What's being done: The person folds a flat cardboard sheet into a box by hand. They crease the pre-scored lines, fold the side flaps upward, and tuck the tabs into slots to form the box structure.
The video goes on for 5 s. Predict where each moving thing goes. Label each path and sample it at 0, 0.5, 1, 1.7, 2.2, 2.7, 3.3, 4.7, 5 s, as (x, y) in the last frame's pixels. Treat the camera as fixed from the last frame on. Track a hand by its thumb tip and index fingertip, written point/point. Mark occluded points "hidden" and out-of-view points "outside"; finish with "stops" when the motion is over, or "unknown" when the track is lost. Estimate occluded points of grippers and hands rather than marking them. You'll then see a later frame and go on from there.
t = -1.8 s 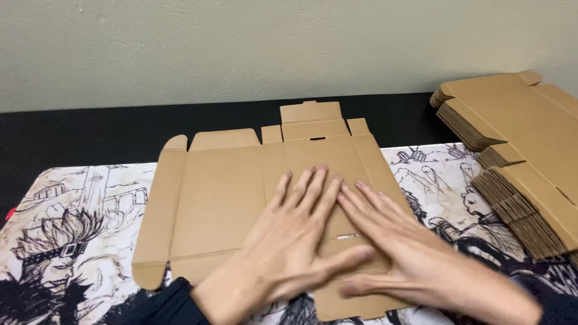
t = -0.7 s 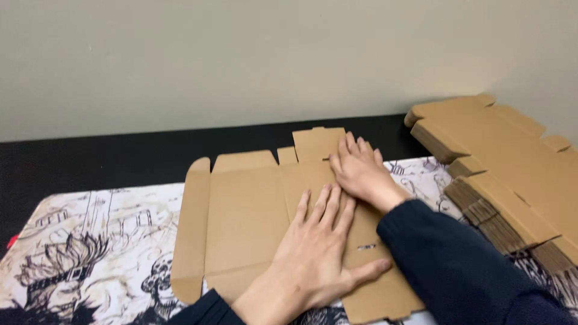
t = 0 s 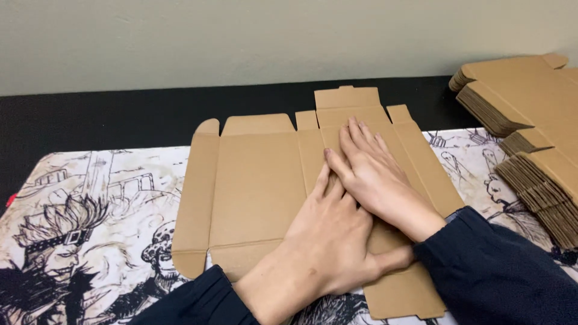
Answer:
left hand: (415, 255)/(388, 168) (409, 256)/(397, 170) (388, 224)/(377, 149) (408, 254)/(387, 163) (415, 265)/(389, 163) (385, 252)/(376, 155) (367, 242)/(368, 165) (365, 234)/(367, 163) (379, 239)/(364, 163)
right hand: (329, 152)/(342, 125) (316, 196)/(318, 157) (313, 211)/(301, 175) (314, 209)/(299, 183) (334, 177)/(321, 154) (376, 134)/(373, 110) (395, 135)/(404, 143) (416, 313)/(298, 232) (371, 207)/(346, 153)

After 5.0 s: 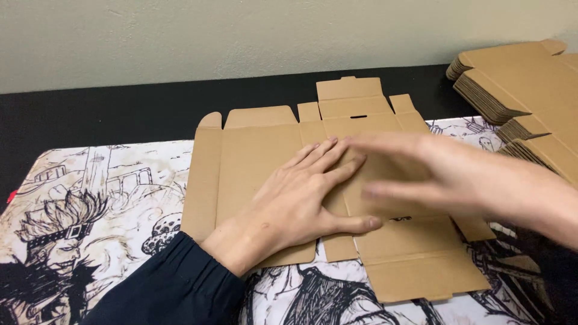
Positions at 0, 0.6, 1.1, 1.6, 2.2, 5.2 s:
flat die-cut brown cardboard box sheet: (322, 172) (346, 175) stops
left hand: (378, 227)/(362, 153) (408, 269)/(395, 198) (368, 291)/(388, 237) (360, 296)/(392, 239) (360, 318)/(393, 243) unknown
right hand: (369, 196)/(344, 143) (400, 119)/(393, 97) (395, 114)/(392, 96) (393, 111)/(391, 95) (395, 110)/(393, 93) (328, 145)/(323, 127)

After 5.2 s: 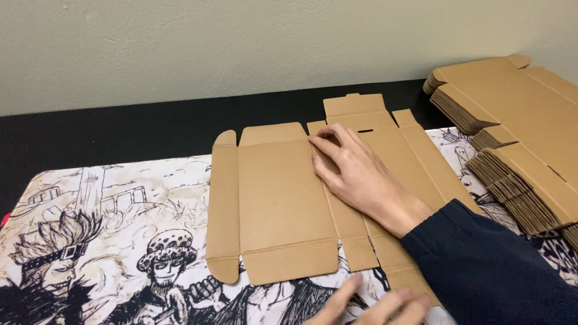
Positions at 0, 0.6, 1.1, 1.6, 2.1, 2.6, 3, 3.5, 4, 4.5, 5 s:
right hand: (314, 160)/(309, 143) (314, 158)/(308, 139) (314, 158)/(308, 140) (314, 157)/(308, 139) (313, 158)/(309, 139) (313, 158)/(308, 140) (312, 158)/(307, 141) (292, 147)/(303, 149) (263, 164)/(277, 160) outside/(233, 232) outside/(253, 254)

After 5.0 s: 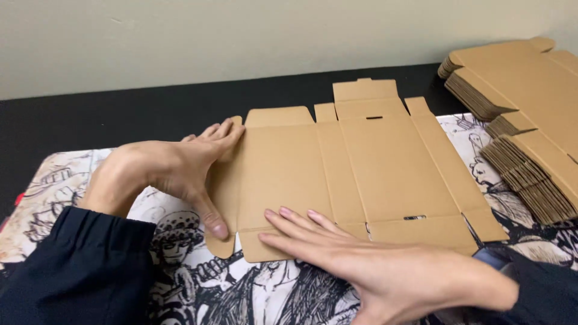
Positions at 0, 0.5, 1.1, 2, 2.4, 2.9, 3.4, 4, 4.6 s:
flat die-cut brown cardboard box sheet: (340, 169) (340, 169) (340, 169) (340, 169) (339, 166) (326, 170) (297, 173) (285, 163) (285, 162)
left hand: (222, 237)/(239, 120) (224, 242)/(239, 121) (226, 240)/(239, 123) (241, 240)/(242, 123) (243, 238)/(240, 125) (267, 234)/(264, 121) (230, 235)/(238, 121) (346, 190)/(329, 142) (347, 190)/(331, 141)
right hand: outside/(262, 238) outside/(265, 236) outside/(267, 232) outside/(259, 248) (333, 204)/(326, 144) (332, 212)/(327, 142) (404, 210)/(372, 132) (400, 190)/(370, 134) (366, 208)/(355, 135)

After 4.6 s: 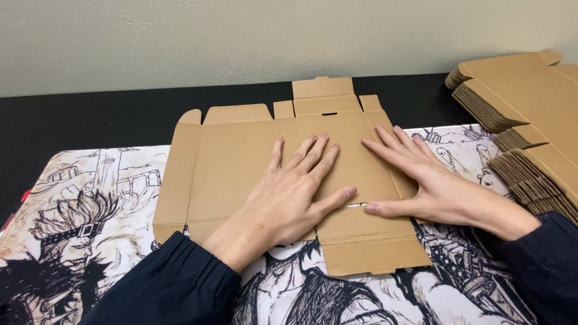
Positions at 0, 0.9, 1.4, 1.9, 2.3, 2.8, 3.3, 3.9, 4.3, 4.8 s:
flat die-cut brown cardboard box sheet: (293, 164) (293, 164) (312, 148) (314, 172) (311, 176) (301, 196) (297, 193) stops
left hand: (353, 194)/(338, 145) (350, 189)/(337, 146) (284, 57)/(300, 60) (355, 126)/(342, 76) (355, 187)/(335, 142) (345, 151)/(324, 158) (351, 159)/(330, 125) (351, 157)/(331, 129) (351, 159)/(330, 128) (358, 205)/(335, 140)
right hand: (371, 214)/(362, 140) (415, 146)/(391, 134) (469, 122)/(449, 104) (414, 140)/(421, 127) (399, 151)/(398, 133) (368, 134)/(391, 144) (356, 139)/(351, 120) (383, 157)/(376, 137) (407, 216)/(381, 164) (421, 245)/(384, 169)

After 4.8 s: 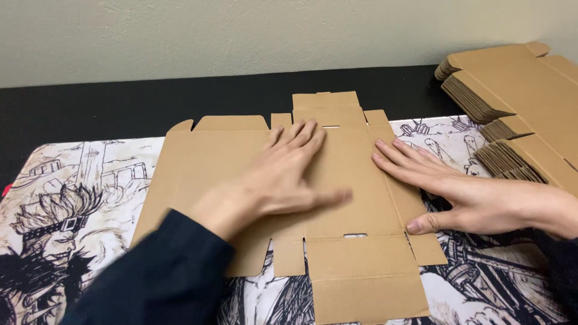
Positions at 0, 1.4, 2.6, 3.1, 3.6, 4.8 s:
left hand: (347, 193)/(325, 129) (323, 218)/(330, 129) (338, 243)/(329, 129) stops
right hand: (409, 232)/(373, 158) (319, 317)/(288, 229) (382, 240)/(355, 166) (406, 234)/(379, 155) outside/(277, 295) outside/(276, 299)

